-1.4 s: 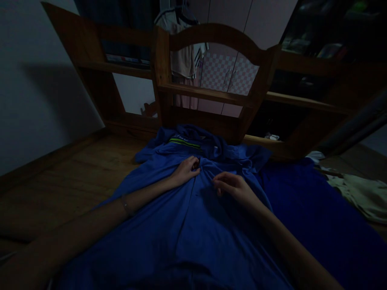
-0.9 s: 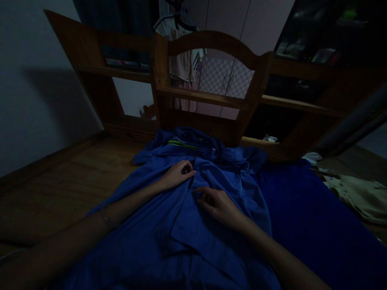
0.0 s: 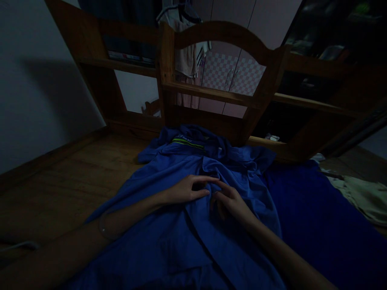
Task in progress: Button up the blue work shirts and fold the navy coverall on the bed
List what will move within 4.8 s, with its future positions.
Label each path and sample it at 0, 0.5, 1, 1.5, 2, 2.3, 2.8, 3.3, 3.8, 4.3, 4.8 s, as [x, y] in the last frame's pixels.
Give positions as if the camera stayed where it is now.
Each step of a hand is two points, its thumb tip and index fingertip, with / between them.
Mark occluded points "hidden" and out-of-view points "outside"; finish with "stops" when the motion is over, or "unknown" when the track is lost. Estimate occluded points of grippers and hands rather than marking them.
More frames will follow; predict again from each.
left hand: [211, 194]/[219, 180] [204, 173]/[206, 179] [206, 201]/[207, 193] [206, 203]/[209, 197] [205, 202]/[209, 196] [201, 194]/[204, 194] [207, 192]/[206, 190] [219, 183]/[221, 183] [213, 187]/[213, 185] [210, 187]/[214, 186] [217, 187]/[215, 188]
right hand: [213, 194]/[207, 181] [233, 177]/[231, 180] [229, 190]/[228, 199] [215, 199]/[206, 201] [214, 211]/[203, 216] [215, 208]/[202, 202] [215, 194]/[209, 190] [216, 190]/[219, 188] stops

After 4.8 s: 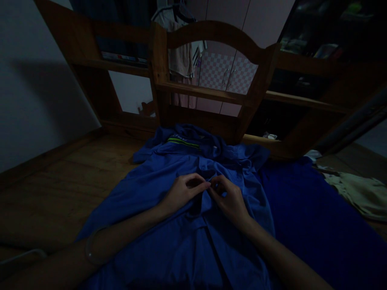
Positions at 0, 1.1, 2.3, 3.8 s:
left hand: [209, 184]/[208, 186] [206, 184]/[204, 183] [205, 185]/[202, 182] [204, 182]/[204, 178]

